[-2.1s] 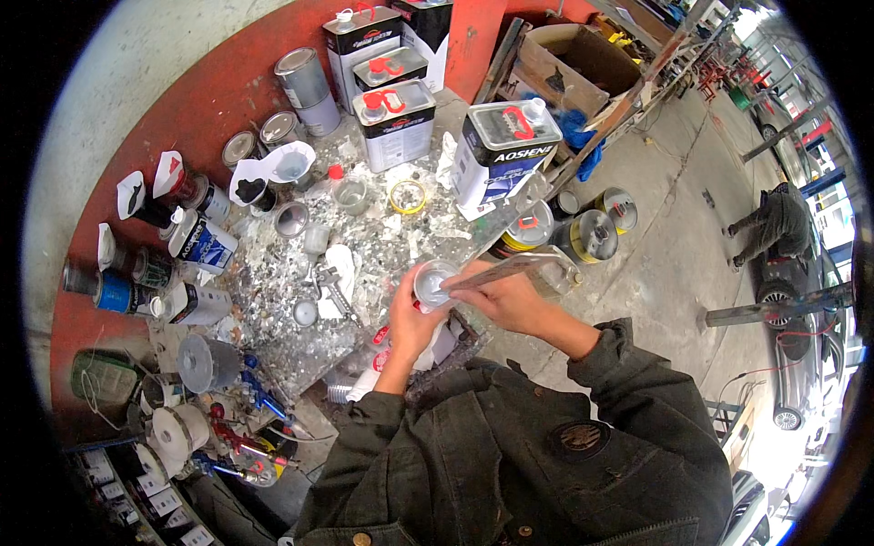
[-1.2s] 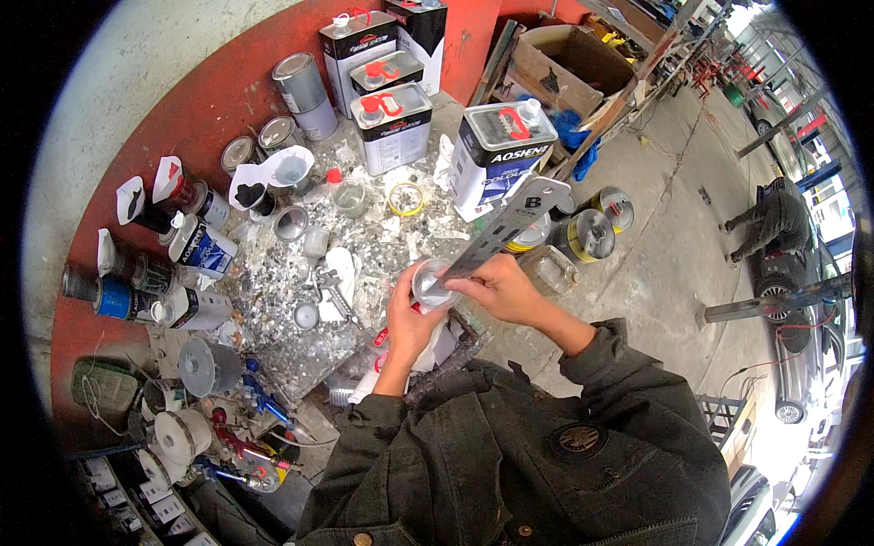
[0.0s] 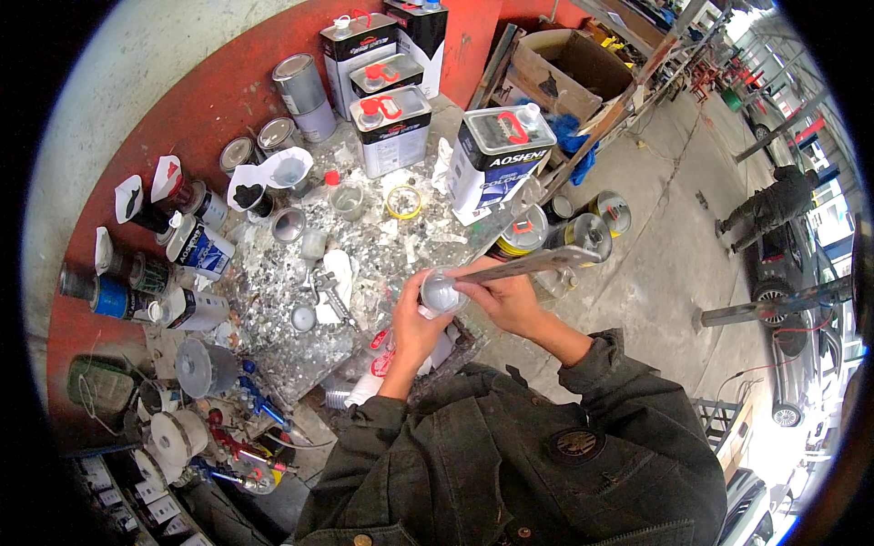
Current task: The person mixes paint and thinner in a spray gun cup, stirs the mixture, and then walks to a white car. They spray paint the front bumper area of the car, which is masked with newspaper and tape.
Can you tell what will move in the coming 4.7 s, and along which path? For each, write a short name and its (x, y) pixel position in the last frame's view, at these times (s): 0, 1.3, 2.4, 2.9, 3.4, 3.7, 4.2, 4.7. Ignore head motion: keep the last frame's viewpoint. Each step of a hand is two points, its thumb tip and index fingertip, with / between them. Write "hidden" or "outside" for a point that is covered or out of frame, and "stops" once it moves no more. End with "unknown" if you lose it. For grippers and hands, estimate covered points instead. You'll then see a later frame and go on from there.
clear plastic mixing cup: (438, 293) (431, 301) (454, 297) (462, 300) (458, 299) (457, 298) (450, 299) (431, 302)
perforated metal mixing stick: (519, 265) (482, 282) (556, 254) (553, 253) (535, 250) (530, 249) (497, 230) (391, 204)
left hand: (450, 312)/(428, 272) (446, 318)/(426, 275) (468, 312)/(446, 275) (473, 315)/(457, 276) (470, 312)/(450, 277) (472, 313)/(449, 274) (467, 314)/(442, 274) (449, 318)/(413, 279)
right hand: (464, 294)/(455, 283) (459, 302)/(471, 295) (488, 284)/(485, 265) (489, 289)/(479, 273) (476, 297)/(475, 288) (475, 291)/(476, 284) (467, 282)/(478, 285) (493, 194)/(507, 179)

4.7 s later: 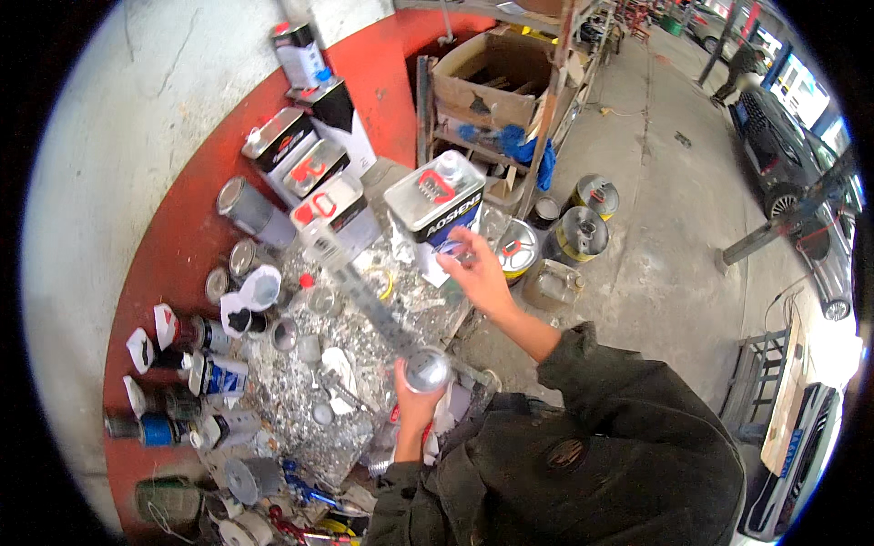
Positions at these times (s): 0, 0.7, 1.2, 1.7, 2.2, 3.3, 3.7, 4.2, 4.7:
clear plastic mixing cup: (426, 370) (375, 364) (358, 376) (340, 388) (340, 366) (428, 336) (430, 337) (435, 334) (440, 332)
perforated metal mixing stick: (359, 293) (306, 301) (275, 315) (242, 329) (271, 315) (374, 247) (377, 246) (384, 245) (390, 240)
large AOSIENE thinner can: (438, 212) (449, 200) (442, 198) (442, 191) (488, 194) (497, 316) (493, 324) stops
left hand: (446, 381)/(404, 354) (395, 364)/(349, 345) (375, 352)/(332, 338) (364, 358)/(325, 349) (352, 367)/(325, 355) (443, 352)/(403, 321) (445, 352)/(407, 322) (447, 350)/(408, 318) (452, 347)/(415, 317)
right hand: (441, 260)/(453, 235) (463, 179)/(450, 157) (411, 228)/(472, 194) (419, 212)/(474, 173) (470, 227)/(512, 147) (543, 336)/(493, 280) (540, 341)/(477, 295) (546, 338)/(472, 297) (548, 337)/(473, 299)

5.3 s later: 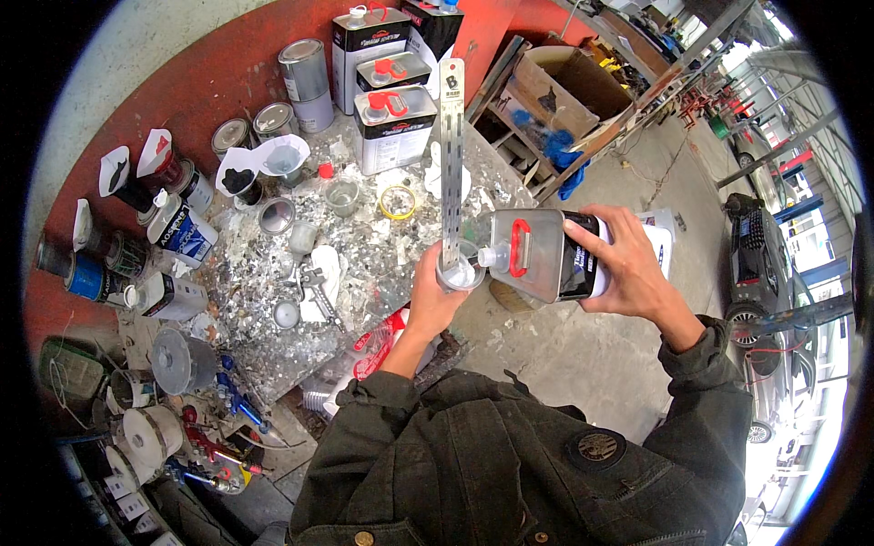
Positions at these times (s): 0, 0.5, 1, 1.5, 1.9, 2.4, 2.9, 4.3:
clear plastic mixing cup: (459, 269) (461, 267) (464, 266) (430, 282) (401, 304) (432, 302) (431, 302) (447, 297)
perforated metal mixing stick: (451, 164) (453, 163) (456, 163) (397, 185) (343, 212) (405, 199) (509, 259) (535, 259)
large AOSIENE thinner can: (574, 255) (576, 252) (580, 252) (552, 193) (518, 151) stops
left hand: (464, 289)/(444, 243) (465, 287)/(445, 241) (469, 287)/(446, 240) (444, 301)/(410, 261) (422, 323)/(384, 283) (446, 325)/(419, 279) (447, 324)/(422, 277) (455, 318)/(440, 275)
right hand: (590, 294)/(564, 227) (592, 293)/(564, 225) (595, 292)/(571, 222) (565, 199)/(600, 146) (518, 166)/(569, 149) (466, 239)/(456, 198) (476, 296)/(475, 283) (490, 298)/(471, 278)

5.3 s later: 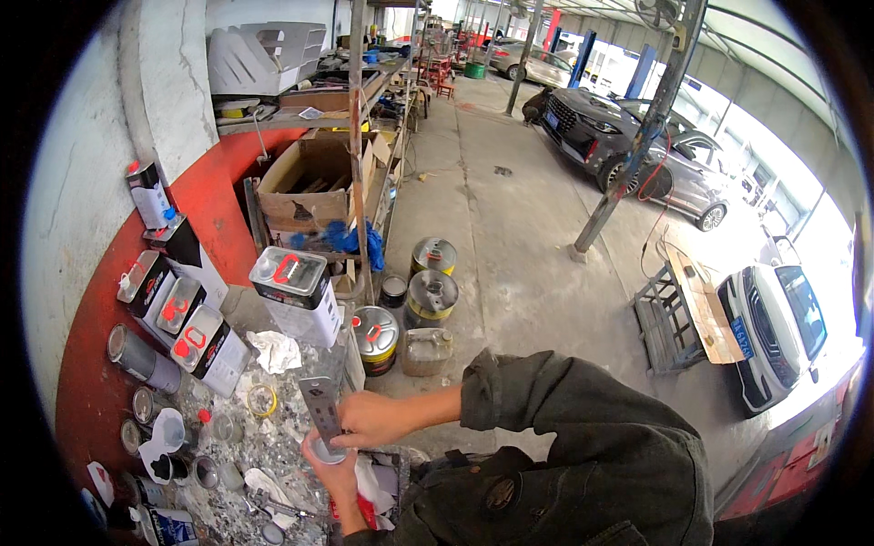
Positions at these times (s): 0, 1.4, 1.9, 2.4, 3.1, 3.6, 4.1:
clear plastic mixing cup: (328, 446) (334, 449) (339, 444) (333, 444) (339, 440) (342, 433) (350, 434)
perforated metal mixing stick: (321, 411) (343, 411) (349, 390) (345, 389) (352, 379) (363, 372) (354, 353)
left hand: (356, 447)/(313, 431) (356, 445)/(315, 432) (356, 445)/(319, 433) (352, 443)/(316, 435) (356, 444)/(320, 434) (359, 435)/(324, 426) (370, 438)/(333, 424)
right hand: (336, 443)/(350, 432) (341, 442)/(361, 431) (344, 433)/(319, 428) (335, 431)/(314, 419) (340, 419)/(321, 409) (349, 412)/(331, 398) (347, 399)/(335, 388)

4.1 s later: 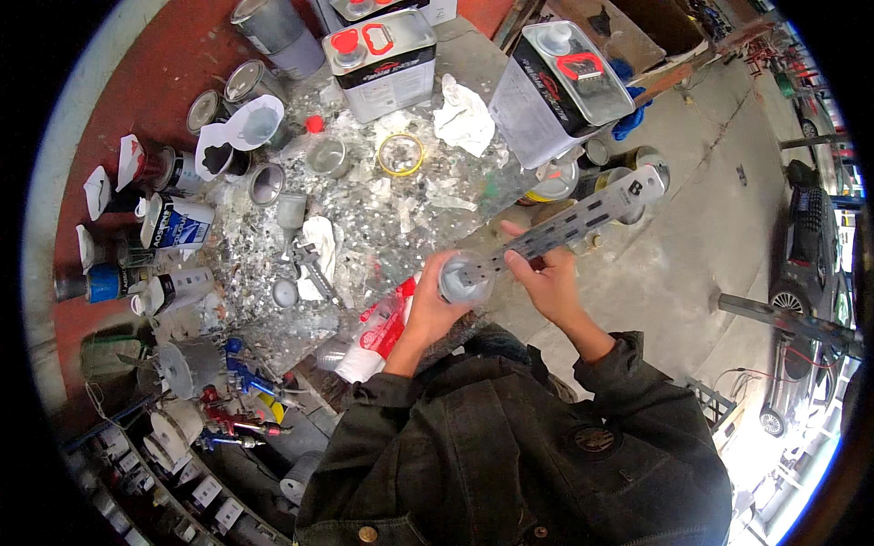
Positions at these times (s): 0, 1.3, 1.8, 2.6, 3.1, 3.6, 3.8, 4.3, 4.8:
clear plastic mixing cup: (464, 280) (476, 283) (444, 275) (405, 293) (399, 251) (414, 278) (411, 307) (454, 303) (456, 194)
perforated metal mixing stick: (564, 227) (580, 237) (611, 216) (600, 358) (571, 362) (584, 357) (592, 358) (603, 358) (671, 243)
spray gun with grey cup: (300, 247) (294, 250) (362, 311) (425, 278) (432, 257) (445, 223) (453, 217) (470, 217) (458, 224)
left hand: (478, 301)/(458, 255) (308, 268)/(289, 267) (363, 322)/(352, 305) (407, 308)/(404, 288) (410, 289)/(405, 268) (417, 260)/(412, 234) (425, 256)/(419, 227) (439, 255)/(436, 227) (427, 261)/(421, 237)
right hand: (508, 260)/(504, 234) (510, 269)/(502, 245) (497, 254)/(491, 214) (491, 274)/(474, 251) (506, 276)/(476, 281) (530, 302)/(500, 319) (544, 306)/(512, 334) (561, 306)/(534, 331) (549, 197)/(542, 145)

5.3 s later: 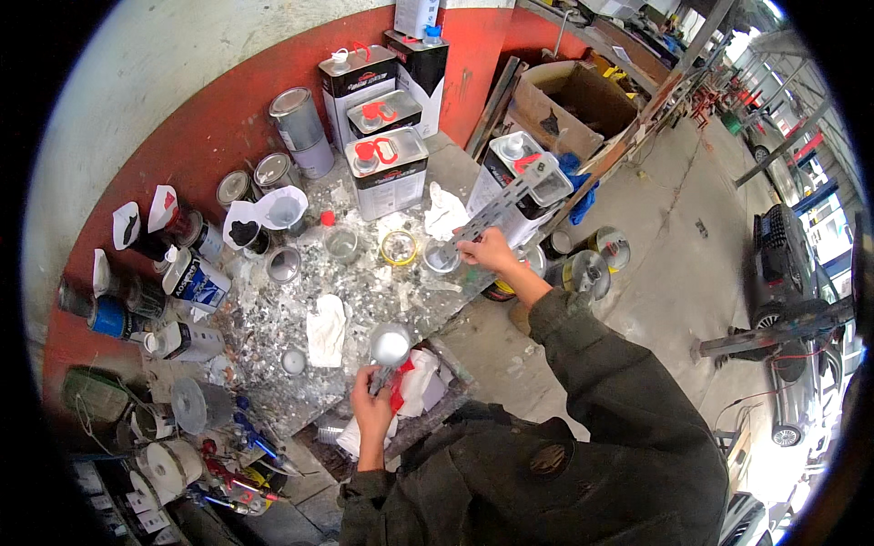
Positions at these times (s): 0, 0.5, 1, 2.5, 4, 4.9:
perforated metal mixing stick: (498, 206) (484, 200) (485, 203) (469, 216) stops
spray gun with grey cup: (385, 359) (344, 385) (335, 393) (359, 392) (393, 389) (390, 390)
round grey spray cup lid: (294, 360) (294, 360) (294, 360) (343, 388) (399, 389) (390, 391)
left hand: (384, 389)/(378, 369) (362, 410)/(347, 391) (355, 416)/(342, 398) (342, 424)/(337, 407) (372, 412)/(365, 396) (370, 414)/(366, 398)
right hand: (459, 245)/(456, 236) (450, 245)/(456, 253) (463, 245)/(470, 244) (365, 406)/(327, 385) (411, 415)/(390, 377) (395, 406)/(379, 360)

